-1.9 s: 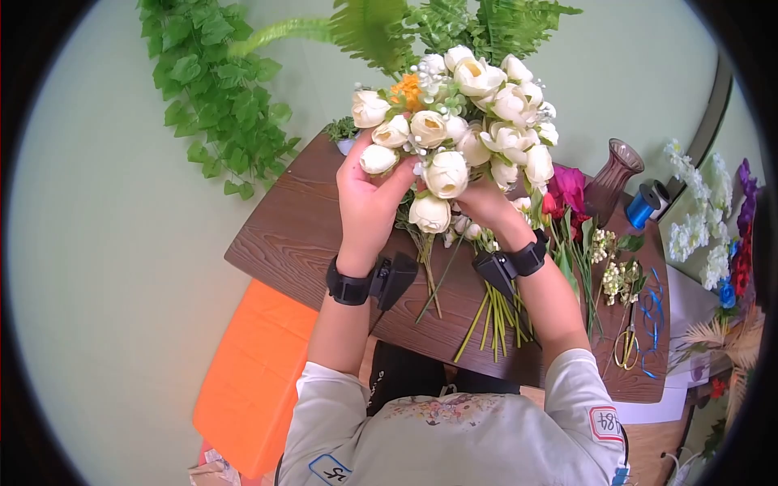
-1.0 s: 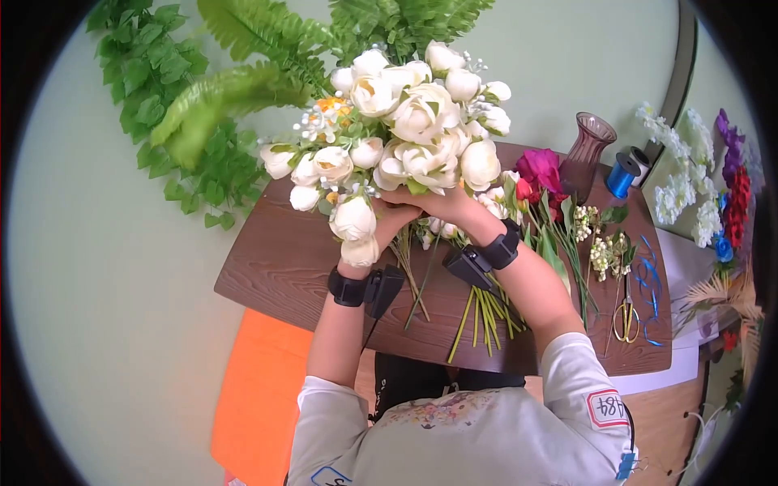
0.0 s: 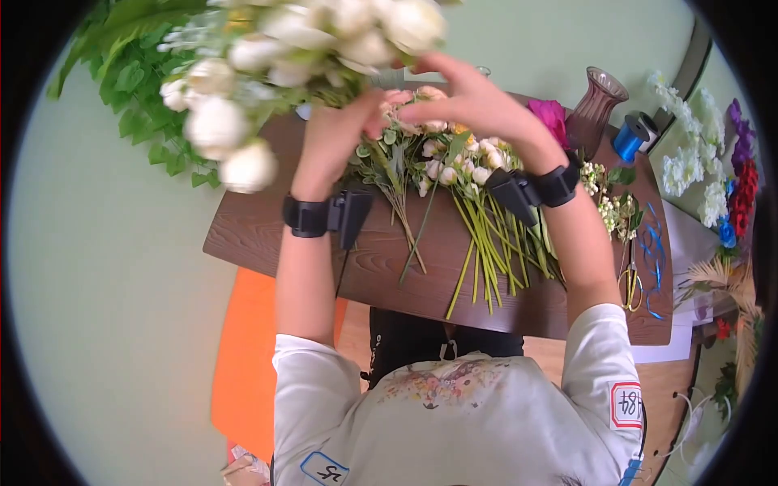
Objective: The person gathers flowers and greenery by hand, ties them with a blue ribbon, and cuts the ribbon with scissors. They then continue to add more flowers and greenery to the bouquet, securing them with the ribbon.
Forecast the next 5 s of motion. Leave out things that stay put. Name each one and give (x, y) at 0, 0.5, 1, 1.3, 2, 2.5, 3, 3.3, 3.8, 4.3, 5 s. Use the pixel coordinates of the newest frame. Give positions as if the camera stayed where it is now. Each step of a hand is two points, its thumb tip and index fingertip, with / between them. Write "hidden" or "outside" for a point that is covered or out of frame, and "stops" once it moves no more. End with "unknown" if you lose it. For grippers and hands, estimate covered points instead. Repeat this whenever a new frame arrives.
bouquet of white flowers and ferns: (292, 55) (234, 80) (202, 85) (212, 91) (302, 67) (304, 67) (329, 78) (324, 76) (313, 71) (344, 84) (180, 131)
orange marigold stem: (458, 128) (458, 128) (454, 116) (464, 12) (352, 65) (355, 99) (367, 123) (363, 124) (348, 116) (383, 140) (203, 161)
left hand: (374, 96)/(371, 101) (311, 115)/(303, 138) (281, 125)/(275, 147) (304, 111)/(300, 132) (374, 134)/(367, 136) (389, 138)/(383, 130) (401, 145)/(393, 124) (402, 147)/(395, 135) (397, 141)/(387, 141) (396, 157)/(394, 148) (261, 154)/(251, 166)
right hand: (409, 108)/(402, 74) (468, 192)/(489, 198) (433, 177)/(440, 190) (417, 141)/(428, 156) (375, 162)/(390, 166) (379, 169)/(404, 176) (386, 175)/(406, 177) (387, 178)/(419, 182) (391, 185)/(400, 176) (376, 200)/(369, 181) (340, 203)/(347, 205)

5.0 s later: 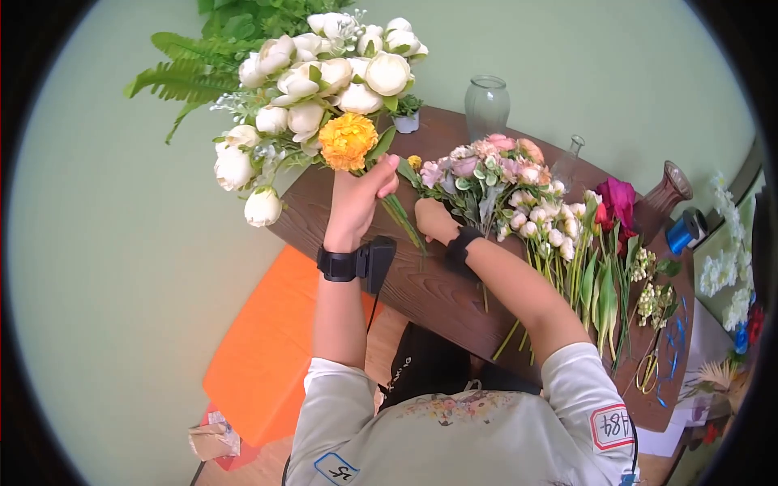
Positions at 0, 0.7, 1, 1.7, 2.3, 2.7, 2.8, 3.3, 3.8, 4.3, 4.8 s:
bouquet of white flowers and ferns: (316, 100) (301, 100) (328, 87) (343, 87) (349, 87) (380, 99) (389, 104) (459, 133) (452, 130) (457, 116) (463, 134)
orange marigold stem: (348, 141) (340, 111) (357, 109) (391, 107) (394, 112) (422, 135) (429, 145) (497, 198) (495, 198) (495, 184) (503, 207)
yellow marigold stem: (415, 162) (395, 84) (364, 107) (359, 124) (357, 137) (385, 162) (391, 169) (462, 210) (451, 204) (453, 191) (465, 216)
left hand: (393, 156)/(380, 164) (380, 147)/(369, 160) (409, 162)/(403, 154) (431, 166)/(419, 151) (434, 169)/(424, 154) (447, 179)/(446, 177) (447, 185)/(442, 182) (436, 217)/(436, 191) (433, 209)/(432, 185) (471, 213)/(472, 192) (467, 217)/(461, 196)
right hand: (421, 223)/(426, 227) (435, 191)/(436, 178) (432, 211)/(430, 196) (439, 226)/(437, 208) (442, 230)/(442, 214) (440, 231)/(446, 217) (444, 232)/(455, 213) (465, 227)/(461, 182) (474, 211)/(468, 185) (470, 204)/(467, 184) (476, 212)/(471, 189)

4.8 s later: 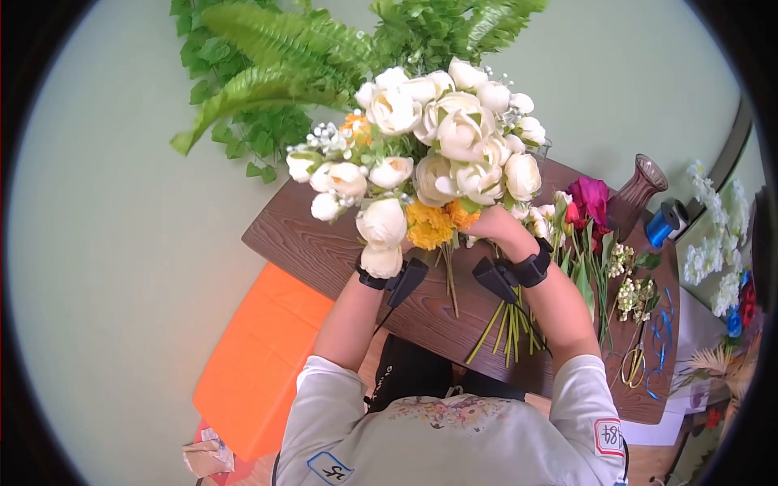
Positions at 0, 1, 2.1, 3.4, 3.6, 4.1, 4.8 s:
bouquet of white flowers and ferns: (419, 146) (403, 135) (576, 127) (582, 133) (589, 137) (549, 114) (506, 100)
orange marigold stem: (462, 214) (413, 199) (573, 180) (563, 177) (570, 183) (548, 161) (507, 151)
yellow marigold stem: (428, 225) (375, 210) (536, 173) (532, 169) (538, 173) (510, 160) (465, 158)
blue ribbon piece: (655, 329) (655, 329) (655, 329) (661, 331) (666, 334) (652, 135) (540, 176)
left hand: (430, 225)/(423, 205) (424, 225)/(425, 221) (561, 217)/(567, 217) (573, 222)/(565, 226) (576, 223)/(571, 227) (565, 213)/(560, 216) (545, 205)/(544, 216)
right hand: (431, 220)/(426, 199) (404, 208)/(404, 189) (567, 203)/(563, 187) (676, 333)/(679, 340) (691, 308)/(692, 313) (676, 151)/(681, 154) (532, 141)/(535, 144)

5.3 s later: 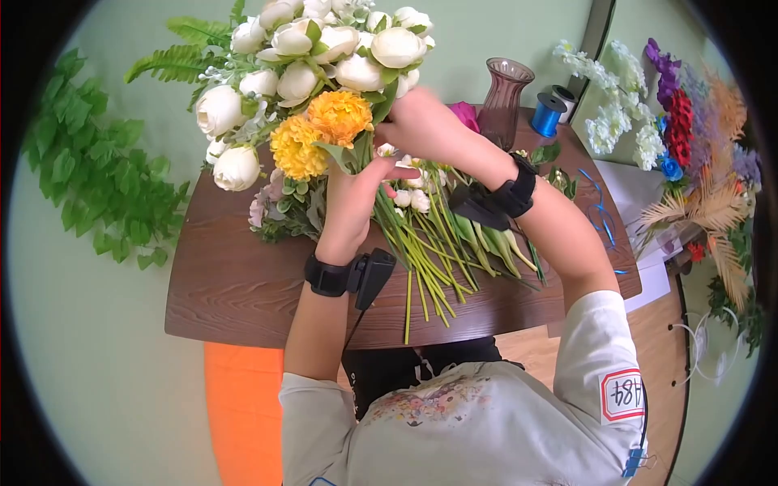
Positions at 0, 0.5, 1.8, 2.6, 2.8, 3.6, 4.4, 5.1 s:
bouquet of white flowers and ferns: (310, 79) (327, 76) (317, 73) (319, 68) (346, 68) (318, 70) (302, 75) (327, 73)
orange marigold stem: (339, 117) (368, 111) (364, 100) (373, 100) (409, 101) (383, 101) hidden hidden
yellow marigold stem: (300, 147) (329, 137) (324, 122) (339, 126) (373, 125) (347, 124) (333, 125) (364, 123)
blue ribbon piece: (392, 154) (412, 184) (365, 147) (299, 193) (324, 188) (330, 198) (330, 179) (313, 178)
left hand: (388, 157)/(395, 152) (389, 156)/(384, 161) (374, 149)/(373, 145) (372, 144)/(367, 143) (380, 148)/(372, 147) (358, 153)/(350, 151) (340, 157)/(320, 143) (344, 159)/(334, 143)
right hand: (373, 123)/(375, 125) (383, 144)/(391, 160) (438, 128)/(444, 137) (447, 139)/(453, 130) (345, 230)/(369, 225) (378, 176)/(376, 196) (420, 178)/(408, 184) (339, 190)/(347, 182)

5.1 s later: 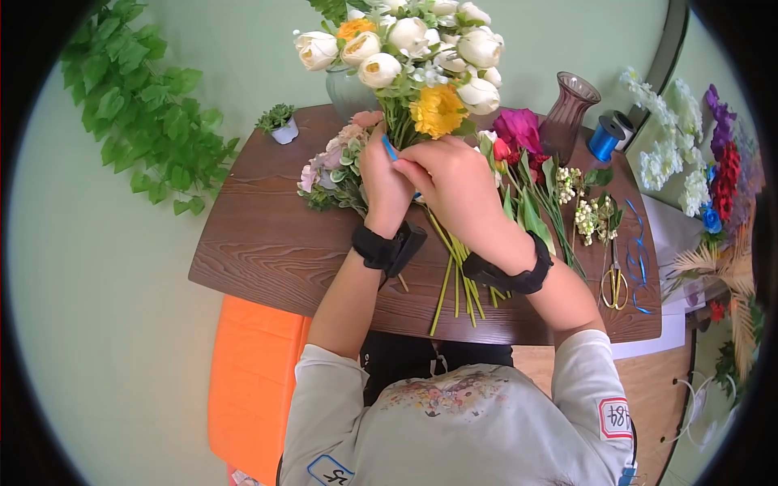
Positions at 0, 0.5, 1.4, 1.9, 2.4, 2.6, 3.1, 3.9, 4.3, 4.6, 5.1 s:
bouquet of white flowers and ferns: (407, 55) (393, 47) (403, 51) (411, 53) (413, 66) (421, 70) (410, 62) (401, 61) (399, 60) (394, 63) (397, 76)
orange marigold stem: hidden (431, 81) (457, 86) (470, 87) (475, 98) (486, 91) (478, 98) (463, 93) (451, 86) (441, 88) (449, 100)
yellow marigold stem: (436, 111) (397, 95) (419, 105) (435, 113) (444, 133) (461, 127) (443, 120) (431, 113) (423, 110) (412, 114) (418, 128)
blue ribbon piece: (391, 151) (417, 150) (432, 162) (438, 172) (438, 184) (426, 155) (447, 169) (443, 163) (438, 168) (438, 163) (439, 172)
left hand: (411, 141)/(403, 124) (425, 148)/(424, 139) (427, 148)/(430, 147) (441, 153)/(439, 142) (442, 158)/(433, 131) (448, 156)/(437, 124) (441, 156)/(434, 134) (435, 154)/(434, 137) (433, 154)/(434, 145) (431, 152)/(432, 139) (440, 151)/(435, 137)
right hand: (405, 169)/(415, 163) (432, 149)/(436, 151) (450, 155)/(438, 156) (461, 142)/(473, 130) (450, 154)/(446, 149) (454, 151)/(449, 141) (458, 145)/(453, 146) (453, 148)/(446, 157) (459, 158)/(454, 153) (459, 150)/(448, 136) (456, 135)/(447, 146)

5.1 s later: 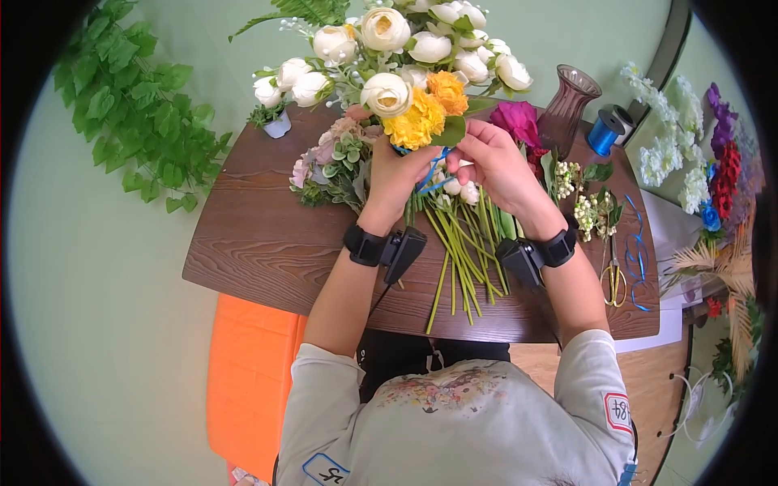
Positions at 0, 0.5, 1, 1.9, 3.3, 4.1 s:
bouquet of white flowers and ferns: (391, 67) (396, 64) (388, 62) (408, 71) (377, 59) (396, 57)
orange marigold stem: (446, 92) (448, 96) (438, 91) (455, 109) (419, 88) (407, 96)
yellow marigold stem: (413, 122) (415, 121) (403, 116) (415, 129) (383, 111) (358, 114)
blue ribbon piece: (435, 168) (439, 168) (438, 167) (429, 183) (389, 148) (442, 178)
left hand: (436, 145)/(431, 132) (439, 147)/(434, 134) (436, 141)/(430, 139) (443, 149)/(435, 155) (421, 136)/(415, 130) (433, 139)/(430, 138)
right hand: (454, 129)/(444, 141) (457, 124)/(452, 149) (460, 126)/(452, 150) (456, 135)/(447, 126) (489, 170)/(482, 176) (517, 169)/(510, 149)

